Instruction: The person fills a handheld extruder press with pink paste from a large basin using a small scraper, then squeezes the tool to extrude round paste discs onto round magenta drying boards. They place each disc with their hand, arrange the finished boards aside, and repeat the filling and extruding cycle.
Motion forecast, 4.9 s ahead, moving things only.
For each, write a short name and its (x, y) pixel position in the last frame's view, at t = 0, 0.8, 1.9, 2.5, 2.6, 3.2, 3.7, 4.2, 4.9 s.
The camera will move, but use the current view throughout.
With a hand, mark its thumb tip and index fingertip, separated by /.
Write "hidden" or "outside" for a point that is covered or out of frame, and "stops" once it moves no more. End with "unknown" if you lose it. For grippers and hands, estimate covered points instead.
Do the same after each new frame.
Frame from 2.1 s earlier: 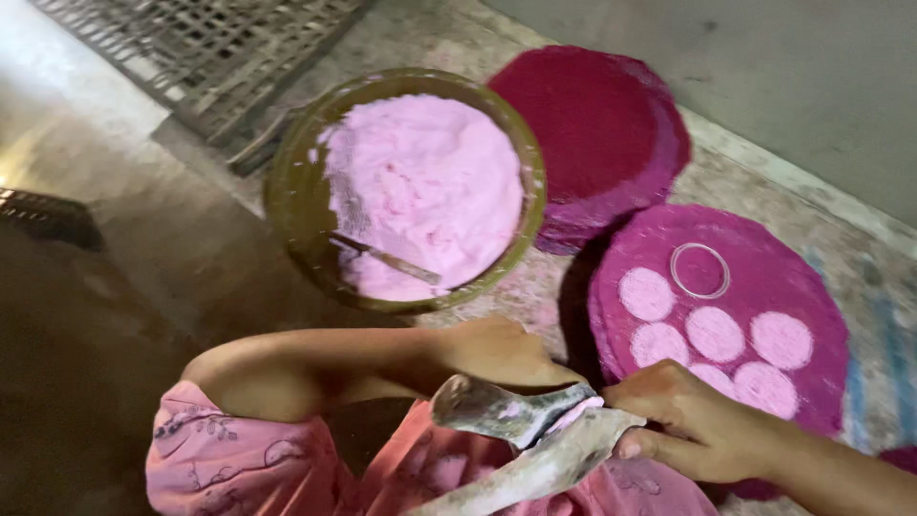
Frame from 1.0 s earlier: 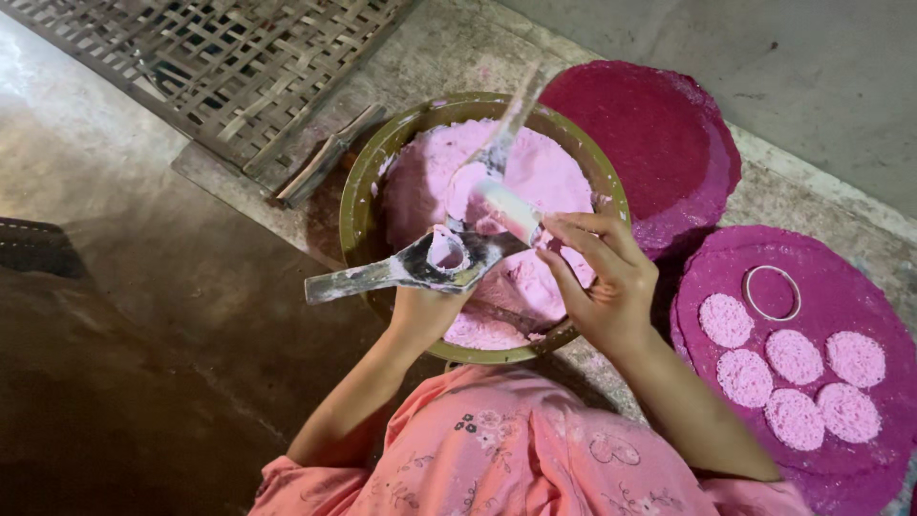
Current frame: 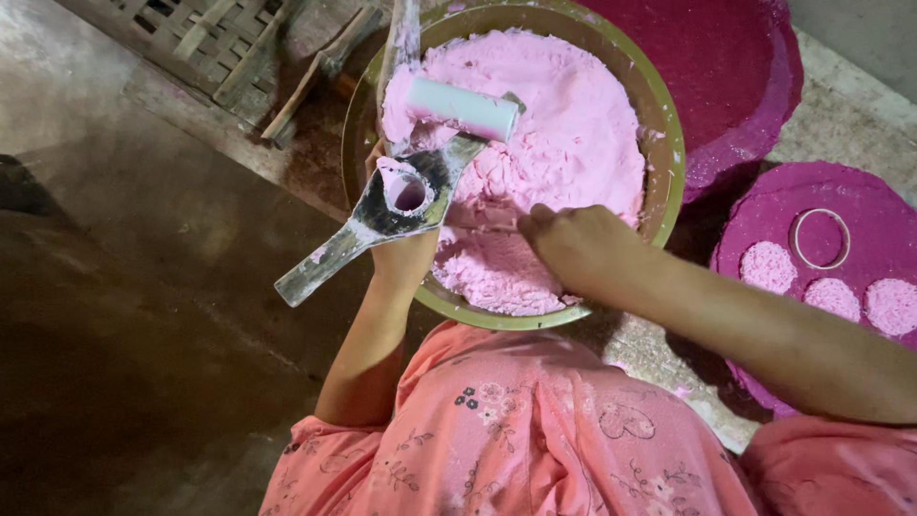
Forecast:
press body with brass barrel: (403, 198) (420, 189) (479, 139) (473, 133) (479, 165) (481, 195) (439, 156) (420, 130) (460, 128)
white press plunger with wooden handle: (423, 100) (458, 104) (550, 40) (532, 45) (544, 76) (560, 133) (484, 51) (473, 40) (508, 8)
narrow metal scraper: (502, 226) (573, 313) (568, 192) (568, 219) (587, 227) (592, 233) (575, 193) (529, 239) (572, 149)
left hand: (445, 179)/(401, 135) (458, 187)/(431, 144) (486, 142)/(484, 72) (488, 135)/(483, 54) (498, 154)/(489, 77) (489, 199)/(498, 130) (470, 154)/(452, 99) (443, 170)/(433, 117) (504, 161)/(506, 152)
right hand: (546, 246)/(527, 222) (621, 330)/(590, 312) (582, 237)/(579, 187) (598, 245)/(586, 217) (620, 239)/(602, 230) (647, 257)/(628, 234) (596, 230)/(595, 191) (554, 242)/(541, 202) (568, 173)/(572, 134)

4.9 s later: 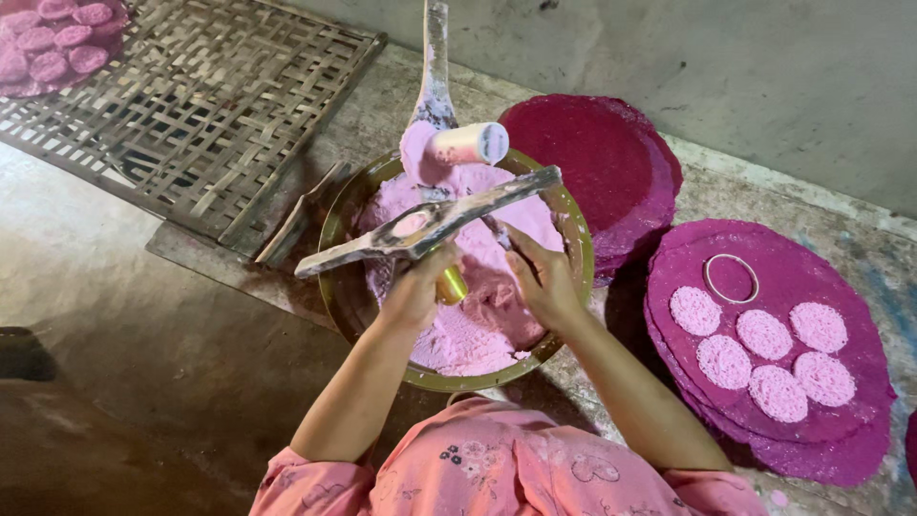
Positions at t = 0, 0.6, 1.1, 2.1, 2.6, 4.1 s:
press body with brass barrel: (415, 232) (382, 234) (506, 325) (788, 357) (865, 367) (701, 301)
white press plunger with wooden handle: (437, 146) (394, 146) (600, 260) (851, 413) outside (741, 282)
narrow metal scraper: (500, 232) (469, 265) (447, 314) stops
round magenta mesh mat: (767, 330) (767, 330) (767, 330) (767, 330) (738, 338) (772, 327)
stack of magenta mesh mats: (768, 348) (768, 348) (768, 348) (768, 348) (735, 345) (768, 332)
left hand: (455, 253)/(456, 246) (422, 256)/(412, 226) (528, 369)/(542, 342) (706, 267)/(707, 232) (630, 308)/(600, 271) (627, 184)/(655, 202)
right hand: (509, 254)/(506, 224) (488, 290)/(479, 263) (655, 253)/(626, 188) (824, 495)/(793, 432) (845, 464)/(834, 417) (782, 316)/(765, 380)

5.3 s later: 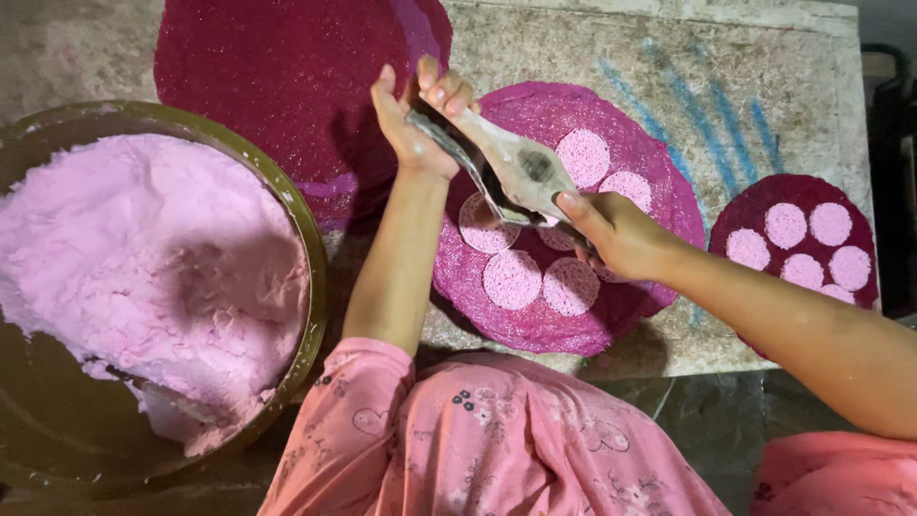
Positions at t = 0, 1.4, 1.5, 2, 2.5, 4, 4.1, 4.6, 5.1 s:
press body with brass barrel: (499, 195) (737, 251) (729, 254) (679, 233) (528, 238) (532, 213) (571, 198) (619, 262) (412, 162)
white press plunger with wooden handle: (527, 168) (791, 275) (787, 274) (733, 259) (573, 230) (563, 197) (605, 171) (660, 348) (622, 392)
thin ring mold: (489, 222) (489, 222) (489, 222) (493, 237) hidden (501, 238) stops
round magenta mesh mat: (566, 215) (554, 220) (555, 225) (563, 230) (566, 237) stops
stack of magenta mesh mats: (565, 221) (552, 225) (551, 230) (559, 236) (560, 246) stops
left hand: (387, 63)/(424, 85) (471, 137)/(455, 99) (453, 162)/(439, 132) (478, 265)/(461, 185) (448, 131)/(506, 108) (438, 117)/(473, 146) (516, 157)/(549, 141) (550, 328)/(590, 304) (428, 250)/(453, 241)
right hand: (568, 194)/(565, 231) (772, 329)/(713, 294) (769, 331)/(711, 299) (735, 316)/(668, 293) (620, 264)/(585, 301) (600, 217)/(606, 231) (646, 208)/(641, 212) (712, 382)/(718, 307) (688, 402)/(706, 376)

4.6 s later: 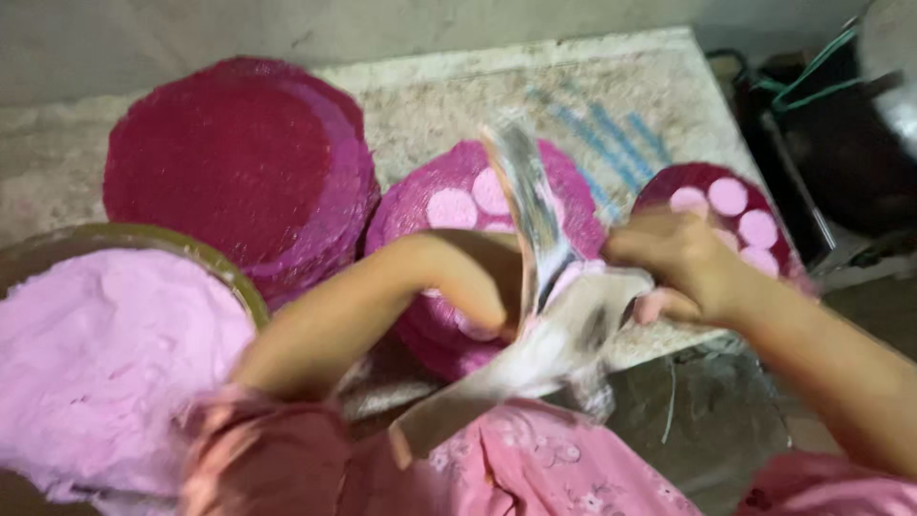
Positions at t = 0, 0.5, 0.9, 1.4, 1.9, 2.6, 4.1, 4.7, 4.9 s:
press body with brass barrel: (545, 265) (344, 223) (452, 258) (441, 214) (479, 224) (457, 215) (40, 337) (110, 302) (123, 296)
white press plunger with wooden handle: (580, 322) (573, 378) (523, 219) (476, 149) (516, 147) (485, 133) (37, 234) (110, 215) (111, 207)
narrow metal scraper: hidden hidden hidden hidden hidden hidden (168, 426) (254, 442) (278, 447)
left hand: (500, 339)/(534, 310) (375, 297)/(399, 285) (470, 297)/(477, 285) (475, 233)/(458, 198) (508, 237)/(482, 158) (481, 230)/(438, 153) (123, 330)/(95, 321) (171, 308)/(103, 273) (180, 303)/(94, 264)
right hand: (623, 337)/(620, 275) (630, 369)/(640, 342) (585, 232)/(592, 181) (532, 218)/(542, 200) (565, 221)/(535, 192) (515, 235)/(475, 223) (243, 415)/(200, 418) (315, 378)/(274, 394) (349, 400)/(295, 412)

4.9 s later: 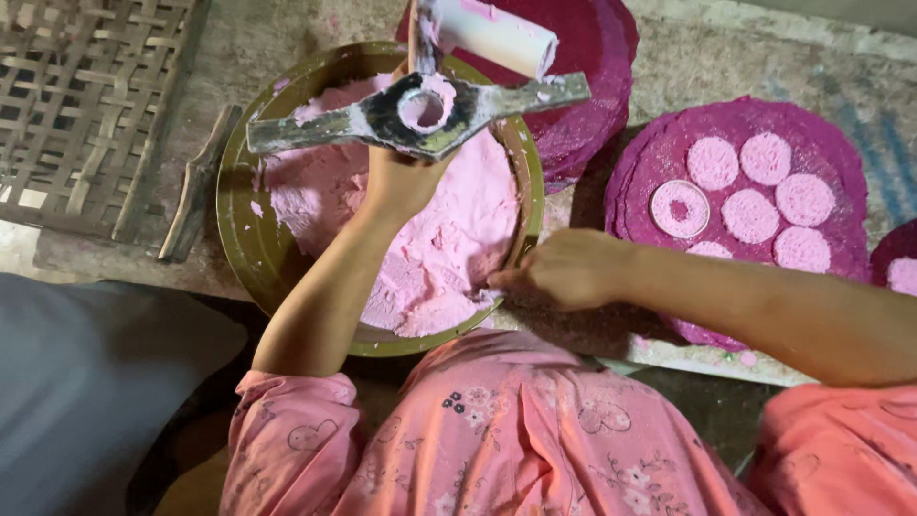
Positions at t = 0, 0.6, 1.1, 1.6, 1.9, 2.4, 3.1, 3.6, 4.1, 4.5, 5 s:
press body with brass barrel: (424, 113) (519, 163) (536, 126) (634, 80) (677, 88) (681, 113) (657, 176) (657, 187) (645, 118) (641, 123) (638, 161)
white press plunger with wooden handle: (458, 29) (604, 77) (607, 57) outside outside (757, 34) (749, 127) (747, 141) (713, 37) (692, 37) (751, 81)
narrow metal scraper: (489, 294) (659, 145) (713, 148) (874, 101) (720, 156) (718, 178) (807, 203) (743, 204) (678, 185) (685, 178) (453, 249)
left hand: (460, 139)/(417, 76) (546, 174)/(541, 83) (572, 154)/(562, 67) (670, 102)/(663, 21) (694, 92)/(704, 9) (694, 118)/(696, 35) (682, 203)/(689, 138) (672, 192)/(682, 144) (656, 125)/(646, 45) (653, 122)/(621, 39) (667, 188)/(677, 165)
right hand: (545, 286)/(493, 276) (687, 164)/(666, 145) (789, 193)/(769, 166) (889, 178)/(883, 142) (734, 207)/(750, 162) (738, 215)/(741, 181) (839, 226)/(825, 203) (770, 225)/(762, 213) (713, 225)/(719, 189) (697, 220)/(697, 177) outside

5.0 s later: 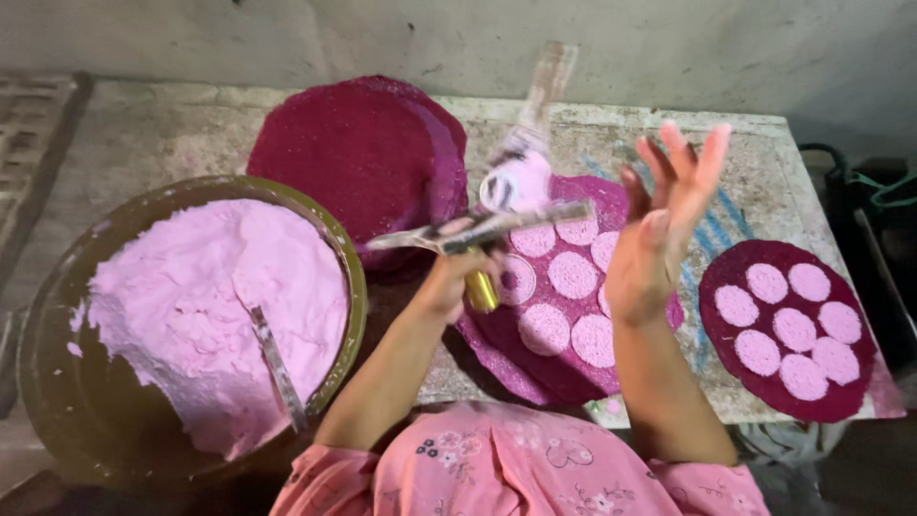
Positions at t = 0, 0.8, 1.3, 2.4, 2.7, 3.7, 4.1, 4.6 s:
press body with brass barrel: (466, 244) (536, 306) (551, 296) (451, 174) (395, 162) (370, 185) stops
white press plunger with wooden handle: (519, 172) (582, 281) (603, 260) (502, 173) (363, 163) (337, 201) stops
thin ring mold: (512, 280) (512, 280) (512, 280) (512, 280) (512, 280) (451, 277) (410, 337) (416, 332)
left hand: (495, 263)/(502, 241) (569, 324)/(565, 304) (458, 190)/(523, 132) (361, 227)/(370, 218) (438, 330)/(436, 307) (463, 314)/(425, 260) (421, 354)/(382, 314) (455, 279)/(442, 268)
right hand: (631, 226)/(667, 141) (609, 340)/(611, 277) (656, 290)/(612, 316) (530, 233)/(492, 214) (382, 211)/(417, 183) (681, 300)/(685, 289) (645, 263)/(657, 247) (641, 257)/(648, 254)

